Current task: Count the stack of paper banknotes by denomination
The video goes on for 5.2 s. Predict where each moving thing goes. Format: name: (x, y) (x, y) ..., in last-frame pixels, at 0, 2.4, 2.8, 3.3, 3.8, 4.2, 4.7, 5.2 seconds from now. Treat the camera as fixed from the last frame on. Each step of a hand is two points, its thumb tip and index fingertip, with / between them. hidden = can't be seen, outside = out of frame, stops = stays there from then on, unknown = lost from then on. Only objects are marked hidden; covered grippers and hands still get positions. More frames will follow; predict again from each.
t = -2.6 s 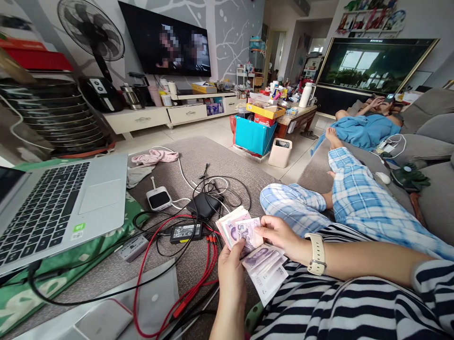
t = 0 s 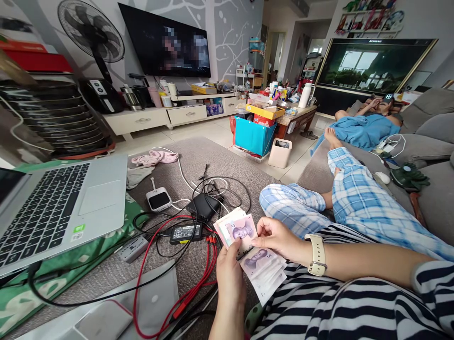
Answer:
right hand: (251, 245)/(259, 236) (257, 227)/(258, 238) (252, 235)/(259, 236) (254, 229)/(260, 232) (255, 228)/(262, 233) (255, 230)/(258, 235) (255, 230)/(263, 237) (253, 233)/(259, 238)

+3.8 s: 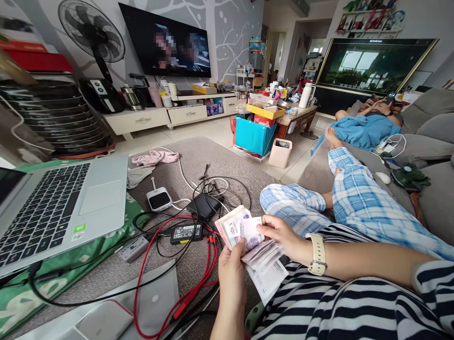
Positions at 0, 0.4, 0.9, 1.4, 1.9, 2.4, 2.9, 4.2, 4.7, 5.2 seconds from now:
right hand: (256, 228)/(263, 233) (255, 230)/(259, 235) (256, 230)/(264, 237) (254, 233)/(260, 238) (255, 231)/(258, 236) (253, 233)/(257, 239) (251, 238)/(259, 245) (262, 227)/(269, 237) (263, 230)/(270, 238) (261, 230)/(266, 237)

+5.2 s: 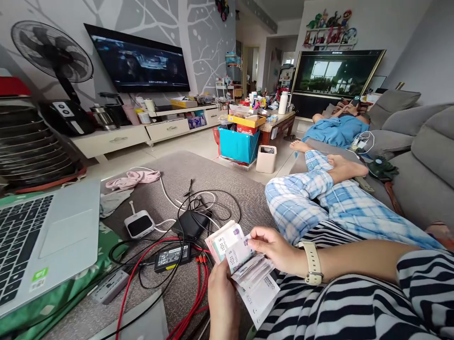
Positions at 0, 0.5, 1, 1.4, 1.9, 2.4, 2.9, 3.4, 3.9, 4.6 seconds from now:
right hand: (248, 244)/(255, 250) (250, 244)/(254, 252) (249, 247)/(255, 257) (251, 247)/(255, 261) (248, 255)/(256, 253) (247, 245)/(252, 247) (245, 245)/(250, 248) (244, 249)/(248, 252) (247, 254)/(248, 256) (250, 247)/(259, 258)

